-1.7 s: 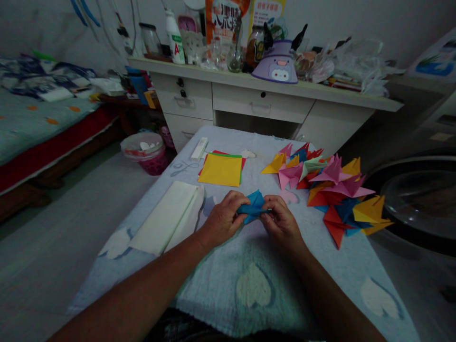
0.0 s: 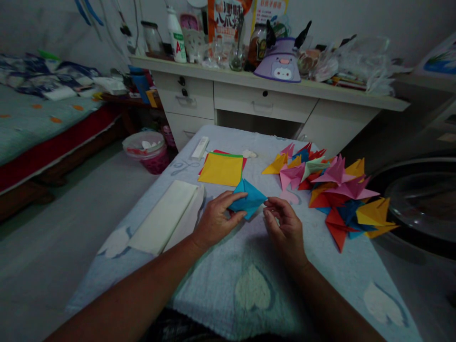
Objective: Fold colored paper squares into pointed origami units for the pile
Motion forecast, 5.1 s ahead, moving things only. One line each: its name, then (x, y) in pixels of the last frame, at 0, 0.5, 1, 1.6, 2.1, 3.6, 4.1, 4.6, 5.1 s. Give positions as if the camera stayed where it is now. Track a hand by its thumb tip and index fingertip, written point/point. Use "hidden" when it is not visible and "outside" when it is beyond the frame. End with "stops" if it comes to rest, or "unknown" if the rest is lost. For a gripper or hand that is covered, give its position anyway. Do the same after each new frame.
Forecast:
blue origami paper: (249, 199) (248, 198) (247, 199) (248, 203) (249, 206) (252, 214) stops
left hand: (244, 212)/(248, 195) (244, 211)/(247, 193) (241, 212)/(248, 194) (242, 214)/(250, 196) (246, 217)/(249, 200) (248, 217)/(252, 210) (247, 216)/(250, 213) (246, 216)/(249, 216) (245, 215)/(247, 216)
right hand: (266, 211)/(267, 200) (267, 213)/(266, 198) (264, 217)/(260, 200) (261, 219)/(254, 211) (260, 216)/(259, 211) (257, 217)/(255, 221) (258, 217)/(264, 212) (261, 217)/(263, 210) (262, 218)/(261, 208)

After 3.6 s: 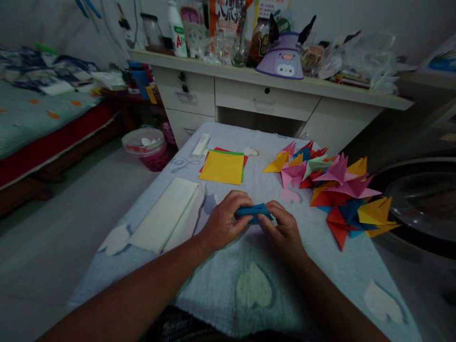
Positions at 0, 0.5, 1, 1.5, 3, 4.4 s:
blue origami paper: (254, 212) (254, 212) (255, 210) (254, 211) (254, 210) (244, 199)
left hand: (249, 215)/(254, 208) (249, 214)/(252, 211) (248, 215)/(250, 214) (246, 214)/(248, 214) (249, 219)/(260, 215) (245, 201)/(242, 200)
right hand: (259, 216)/(257, 219) (260, 216)/(265, 210) (263, 216)/(265, 208) (264, 216)/(263, 206) (261, 220)/(258, 215) (265, 219)/(262, 198)

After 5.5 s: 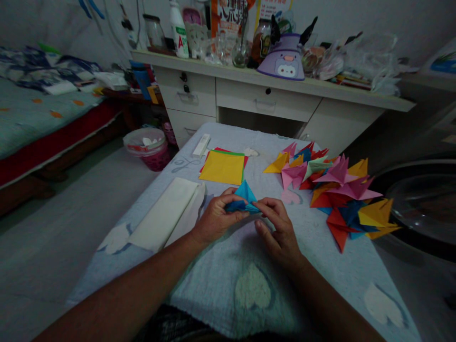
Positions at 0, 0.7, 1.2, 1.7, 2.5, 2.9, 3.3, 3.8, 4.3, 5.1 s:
blue origami paper: (244, 199) (246, 205) (247, 208) (252, 208) (253, 211) (255, 217) (255, 213) (260, 216) (262, 219) (256, 200)
left hand: (250, 214)/(249, 208) (251, 215)/(249, 209) (253, 217)/(238, 180) (257, 224)/(249, 225) (257, 228)/(246, 229) (256, 233)/(243, 232) (257, 230)/(255, 229) (253, 221)/(259, 221) (256, 220)/(252, 203) (249, 211)/(250, 208)
right hand: (258, 223)/(253, 203) (258, 219)/(258, 219) (254, 220)/(256, 223) (258, 217)/(261, 220) (252, 222)/(252, 219) (264, 213)/(269, 220) (278, 204)/(272, 203) (266, 219)/(261, 209) (268, 212)/(263, 204) (265, 211)/(273, 202)

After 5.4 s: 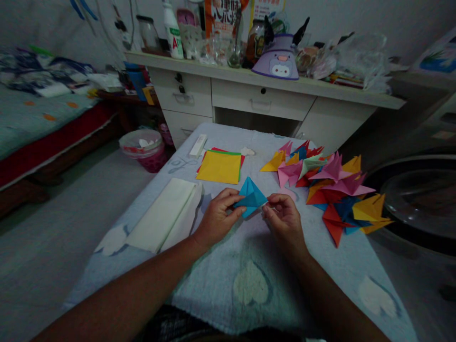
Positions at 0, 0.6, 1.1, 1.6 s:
left hand: (245, 209)/(250, 202) (242, 205)/(246, 193) (239, 209)/(250, 197) (240, 211)/(249, 199)
right hand: (264, 207)/(271, 201) (263, 211)/(259, 198) (259, 214)/(255, 199) (261, 213)/(251, 207)

